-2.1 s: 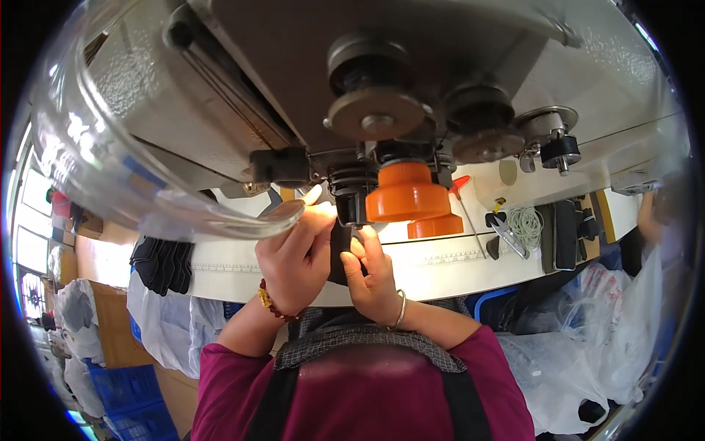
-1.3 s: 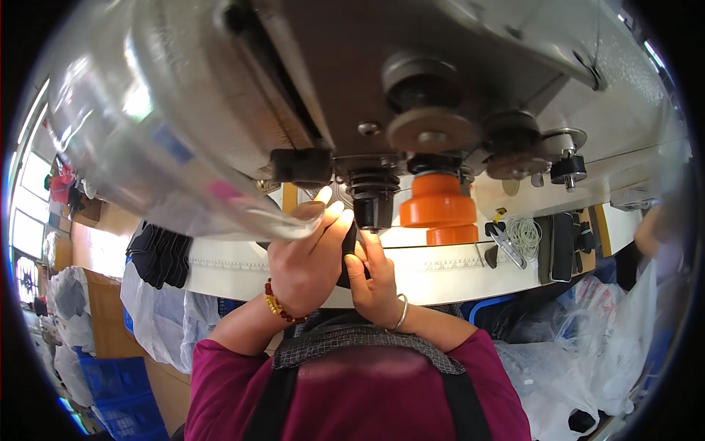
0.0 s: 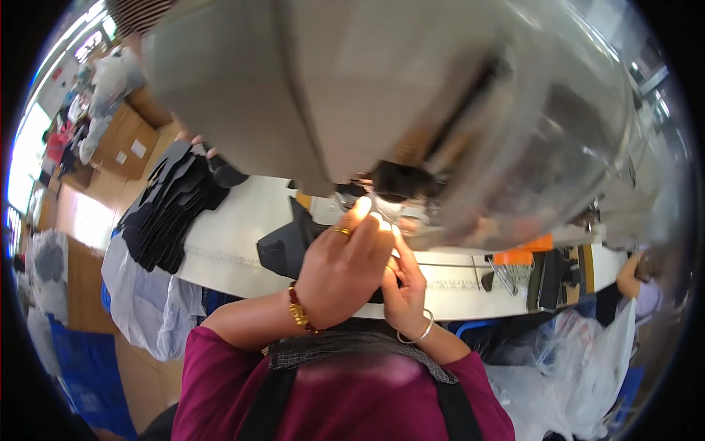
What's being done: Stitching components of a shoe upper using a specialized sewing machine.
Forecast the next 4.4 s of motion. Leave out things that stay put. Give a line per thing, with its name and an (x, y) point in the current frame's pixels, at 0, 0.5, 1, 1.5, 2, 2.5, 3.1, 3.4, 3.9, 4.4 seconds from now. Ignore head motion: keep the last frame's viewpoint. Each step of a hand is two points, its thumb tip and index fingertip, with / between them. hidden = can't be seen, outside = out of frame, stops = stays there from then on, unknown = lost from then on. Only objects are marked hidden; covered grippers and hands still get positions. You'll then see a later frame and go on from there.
black shoe upper panel: (300, 245) (310, 236) (312, 234) (313, 233) (314, 236) (366, 272) (364, 276) (368, 277) (370, 285) (379, 287)
left hand: (371, 257)/(379, 234) (386, 255)/(384, 242) (391, 257)/(384, 242) (388, 253)/(384, 240) (382, 255)/(380, 243) (356, 242)/(364, 233) (358, 241)/(364, 237) (358, 246)/(367, 239) (360, 251)/(363, 249) (370, 254)/(379, 232)
right hand: (381, 270)/(385, 241) (391, 266)/(397, 236) (393, 265)/(401, 234) (393, 263)/(400, 234) (389, 261)/(395, 230) (367, 254)/(371, 227) (365, 259)/(367, 223) (368, 256)/(371, 250) (374, 260)/(373, 242) (382, 260)/(382, 250)

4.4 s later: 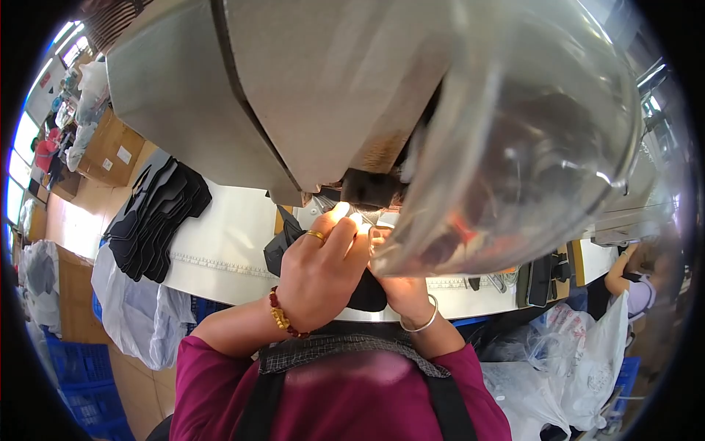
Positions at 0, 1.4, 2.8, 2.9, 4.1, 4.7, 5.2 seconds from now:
black shoe upper panel: (366, 289) (365, 290) (351, 277) (348, 277) (315, 281) (316, 257) (317, 267)
left hand: (355, 256)/(364, 234) (332, 243)/(338, 222) (349, 239)/(351, 229) (348, 238)/(348, 230) (324, 229)/(334, 219) (316, 215)/(326, 207) (327, 217)/(331, 208)
right hand: (368, 261)/(367, 251) (364, 252)/(362, 236) (348, 255)/(349, 256) (346, 250)/(346, 253) (338, 249)/(339, 254) (328, 237)/(333, 253) (369, 233)/(368, 218)

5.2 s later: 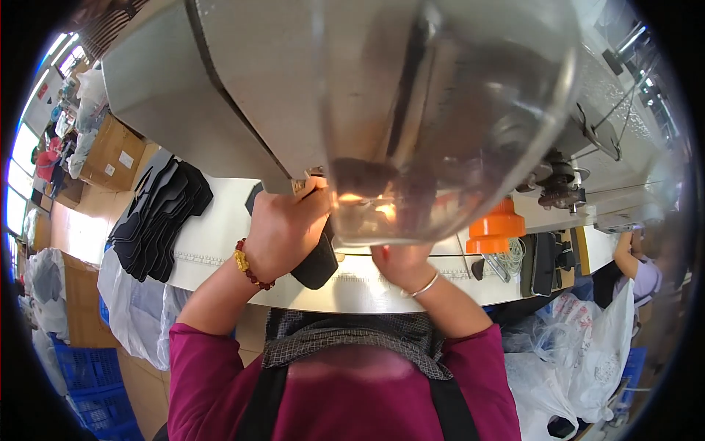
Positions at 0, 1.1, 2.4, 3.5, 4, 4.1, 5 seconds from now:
black shoe upper panel: (316, 259) (306, 264) (312, 241) (336, 236) (342, 238) (344, 237) (353, 228)
left hand: (325, 209)/(328, 199) (342, 221)/(325, 203) (331, 200)/(326, 190) (317, 217)/(337, 193) (313, 222)/(344, 195) (313, 230)/(345, 203) (316, 249)/(346, 214)
right hand: (368, 224)/(366, 209) (374, 205)/(363, 196) (383, 205)/(378, 194) (544, 260)/(550, 252) (664, 199)/(660, 191) (665, 198)/(663, 189) (657, 211)/(656, 198)

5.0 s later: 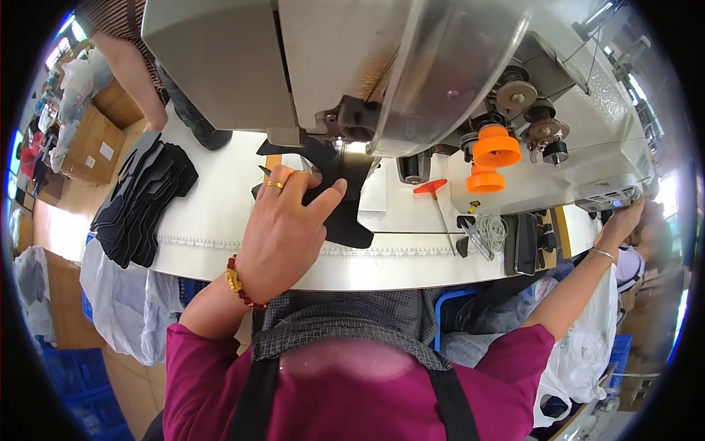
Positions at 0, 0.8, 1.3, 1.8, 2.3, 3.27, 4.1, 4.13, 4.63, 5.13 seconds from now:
black shoe upper panel: (346, 196) (332, 192) (330, 198) (331, 197) (331, 197) (331, 197) (331, 197) (331, 197) (359, 215) (316, 213)
metal thread snips: (476, 237) (476, 237) (476, 237) (470, 231) (474, 234) (448, 218) hidden hidden hidden hidden
left hand: (307, 220)/(339, 183) (330, 244)/(339, 203) (297, 245)/(307, 230) (292, 252)/(298, 245) (295, 256)/(301, 251) (353, 290)/(357, 268) (255, 182)/(276, 171) (229, 161)/(260, 162) (361, 177)/(317, 210) (311, 187)/(297, 227)
right hand: (638, 195)/(637, 184) (640, 203)/(639, 196) (508, 243)/(514, 238) (458, 244)/(461, 240) (481, 243)/(484, 241) (445, 224)/(455, 200) (605, 233)/(602, 221) (640, 231)/(630, 225) (645, 181)/(642, 189) (651, 173)/(635, 182)

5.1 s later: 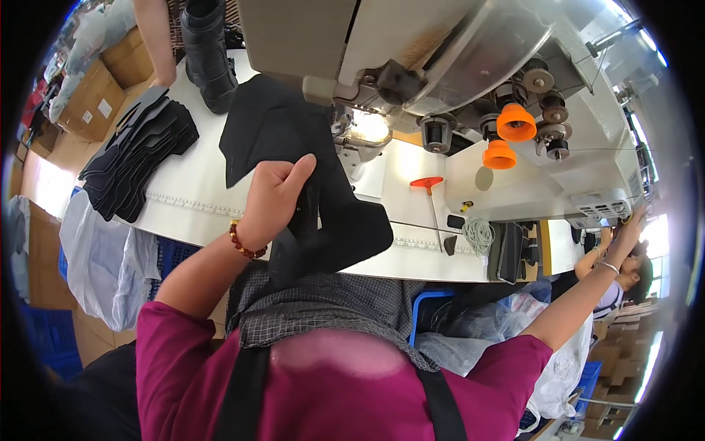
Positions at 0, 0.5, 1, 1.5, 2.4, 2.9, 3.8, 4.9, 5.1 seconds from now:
black shoe upper panel: (317, 185) (295, 164) (289, 162) (294, 160) (272, 163) (248, 143) (225, 101) (238, 158) (236, 161)
metal thread snips: hidden (371, 192) (338, 168) (334, 174) (411, 209) (411, 218) stops
left hand: (315, 160)/(294, 198) (317, 174)/(300, 201) (314, 177)/(298, 204) (314, 175)/(306, 201) (297, 183)/(291, 187) (253, 177)/(246, 161) (234, 179)/(233, 174) (256, 225)/(269, 223) (226, 208)/(247, 188)
right hand: (640, 204)/(623, 211) (369, 202)/(379, 185) (338, 176)/(356, 172) (337, 176)/(349, 167) (402, 216)/(410, 206) (288, 172)/(280, 163) (248, 206)/(245, 183) (328, 173)/(308, 186) (325, 181)/(300, 195)

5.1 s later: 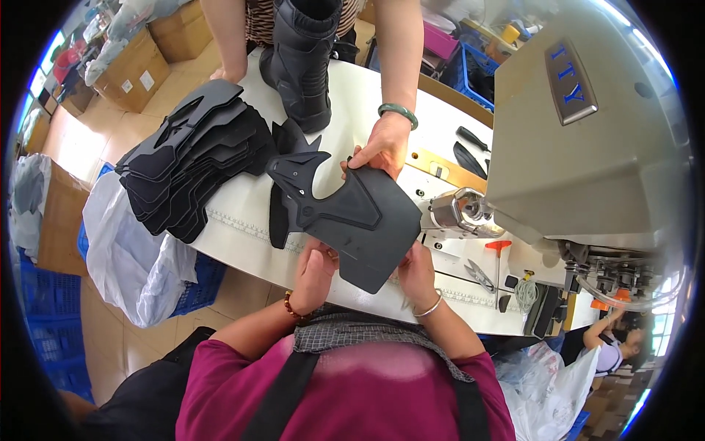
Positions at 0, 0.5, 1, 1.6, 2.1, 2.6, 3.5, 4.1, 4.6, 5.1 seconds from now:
black shoe upper panel: (350, 216) (340, 217) (332, 220) (338, 224) (348, 226) (348, 221) (346, 229) (338, 225) stops
left hand: (314, 251)/(335, 228) (308, 248)/(327, 223) (272, 238)/(277, 235) (279, 209)/(282, 202) (311, 198)/(313, 194) (316, 173)/(316, 172) (316, 183)/(319, 180) (272, 204)/(269, 200) (271, 210)/(268, 199) (273, 209)/(270, 200)
right hand: (419, 237)/(389, 244) (417, 247)/(382, 250) (388, 249)/(367, 249) (367, 248)/(357, 251) (366, 245)/(360, 252) (366, 244)/(362, 254) (365, 247)/(361, 255) (366, 246)/(362, 252) (369, 250)/(360, 251) (371, 250)/(362, 250)

